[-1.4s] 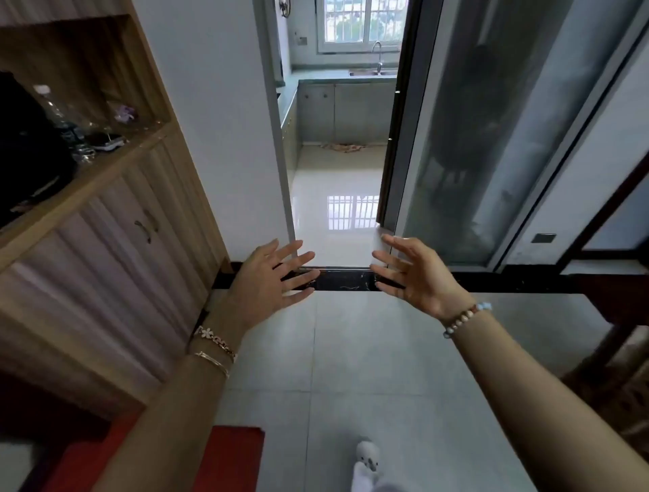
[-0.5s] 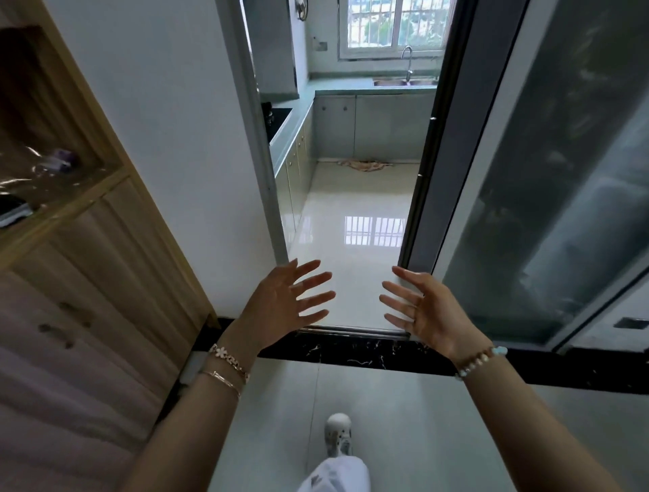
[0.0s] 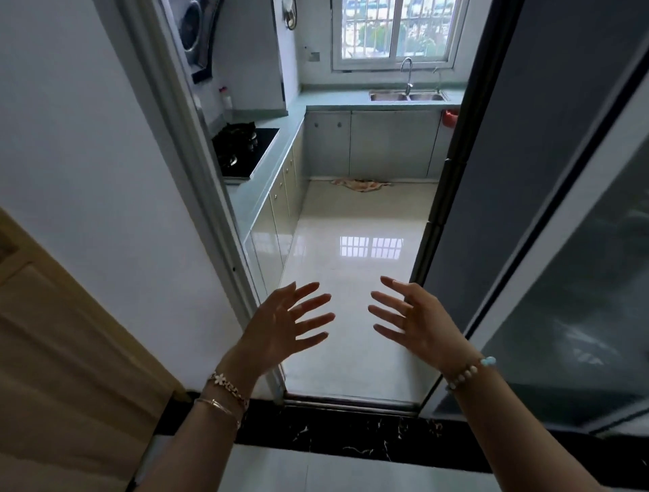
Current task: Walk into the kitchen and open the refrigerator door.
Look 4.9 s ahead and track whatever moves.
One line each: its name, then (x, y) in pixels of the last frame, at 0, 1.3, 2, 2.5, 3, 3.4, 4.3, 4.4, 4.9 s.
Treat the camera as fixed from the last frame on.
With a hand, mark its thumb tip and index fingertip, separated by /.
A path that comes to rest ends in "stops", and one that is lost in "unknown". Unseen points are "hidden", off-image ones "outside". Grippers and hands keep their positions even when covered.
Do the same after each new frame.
left hand: (301, 288)/(321, 288) (316, 119)/(326, 122) (317, 97)/(325, 99) (334, 80)/(341, 84) (362, 71)/(369, 76) (402, 69)/(408, 74) (486, 67)/(488, 73) (493, 66)/(494, 72) (511, 51)/(509, 53)
right hand: (393, 288)/(378, 282) (356, 122)/(351, 124) (348, 99)/(344, 100) (358, 87)/(357, 90) (376, 78)/(377, 79) (411, 77)/(413, 78) (481, 79)/(485, 79) (486, 77)/(490, 78) (496, 59)/(504, 58)

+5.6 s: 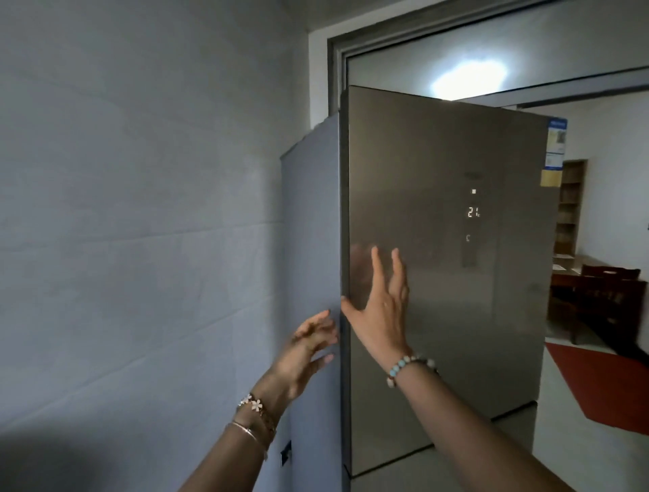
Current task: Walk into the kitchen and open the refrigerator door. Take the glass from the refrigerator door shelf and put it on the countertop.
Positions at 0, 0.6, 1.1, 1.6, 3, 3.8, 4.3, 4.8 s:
gray-brown upper refrigerator door: (451, 269) (437, 266) (537, 302) outside outside outside stops
clear drinking glass: hidden hidden hidden (476, 255) (476, 255) (476, 255) (476, 255) outside
left hand: (333, 335)/(334, 316) (357, 324)/(350, 308) (551, 410)/(515, 326) outside outside outside outside outside
right hand: (343, 301)/(374, 253) (339, 295)/(377, 239) (480, 333)/(545, 265) outside outside outside outside outside

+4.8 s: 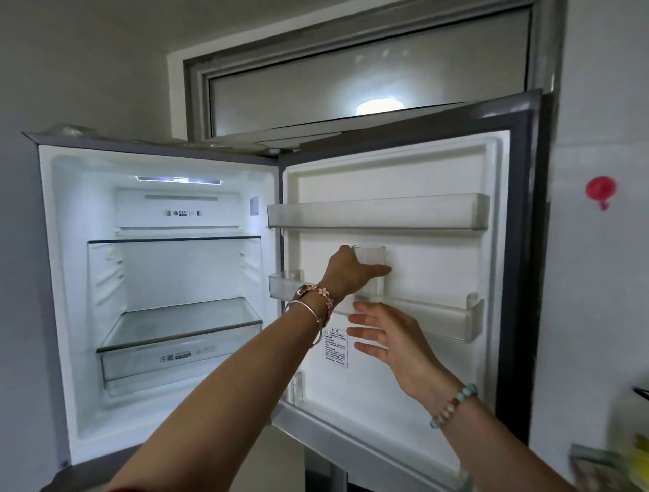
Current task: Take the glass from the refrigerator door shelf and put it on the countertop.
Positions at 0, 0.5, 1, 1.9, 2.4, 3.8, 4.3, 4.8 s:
clear drinking glass: (370, 272) (363, 268) (349, 262) (331, 248) (300, 276) (40, 367) hidden hidden
left hand: (391, 270)/(361, 264) (373, 268)/(347, 249) (361, 262)/(331, 244) (346, 240)/(319, 236) (317, 260)/(293, 261) (46, 352)/(36, 343) unknown
right hand: (363, 306)/(353, 306) (366, 303)/(354, 307) (367, 271)/(376, 244) (318, 273)/(331, 260) (278, 293)/(303, 284) (28, 405)/(19, 391) unknown

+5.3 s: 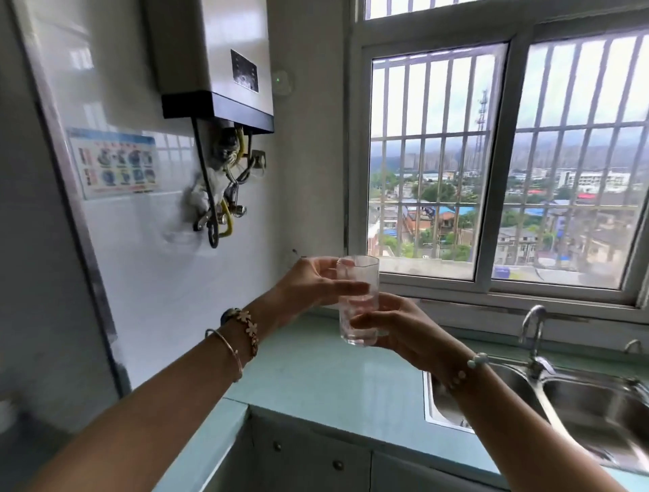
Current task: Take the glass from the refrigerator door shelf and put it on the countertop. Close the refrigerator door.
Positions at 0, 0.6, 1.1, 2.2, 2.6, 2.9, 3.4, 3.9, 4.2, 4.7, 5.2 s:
clear drinking glass: (358, 300) (340, 303) (341, 336) (341, 367) (341, 369) (341, 369) hidden hidden hidden hidden hidden
left hand: (358, 288)/(358, 269) (340, 310)/(339, 294) (343, 348)/(341, 333) (345, 365)/(334, 356) (355, 270)/(364, 281) (396, 246)/(411, 256) outside unknown
right hand: (355, 324)/(350, 303) (337, 326)/(338, 314) (336, 358)/(341, 349) (348, 386)/(354, 371) (392, 283)/(387, 286) (441, 255)/(432, 259) outside unknown

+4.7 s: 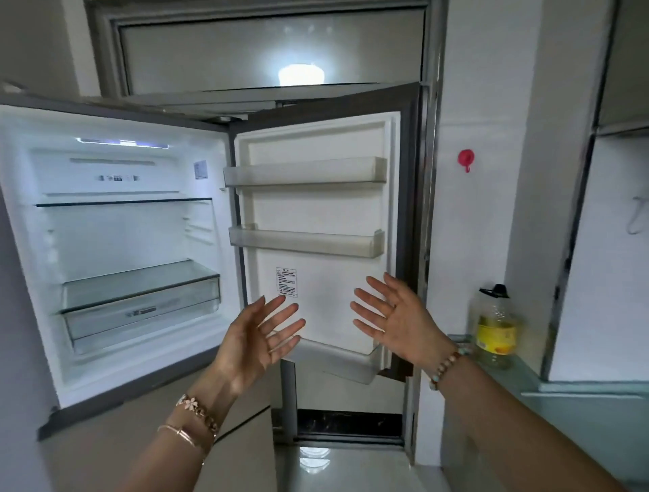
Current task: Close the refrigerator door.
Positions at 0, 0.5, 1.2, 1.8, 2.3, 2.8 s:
gray-brown upper refrigerator door: (319, 238) (376, 222) (367, 223) (211, 230) (158, 243) (151, 231)
left hand: (268, 300)/(287, 300) (348, 280)/(357, 281) (390, 291)/(378, 267) (207, 327)/(159, 296) (24, 323)/(18, 290) (0, 316)/(9, 298)
right hand: (379, 278)/(364, 282) (434, 230)/(430, 231) (413, 241)/(408, 243) (167, 262)/(172, 218) outside outside

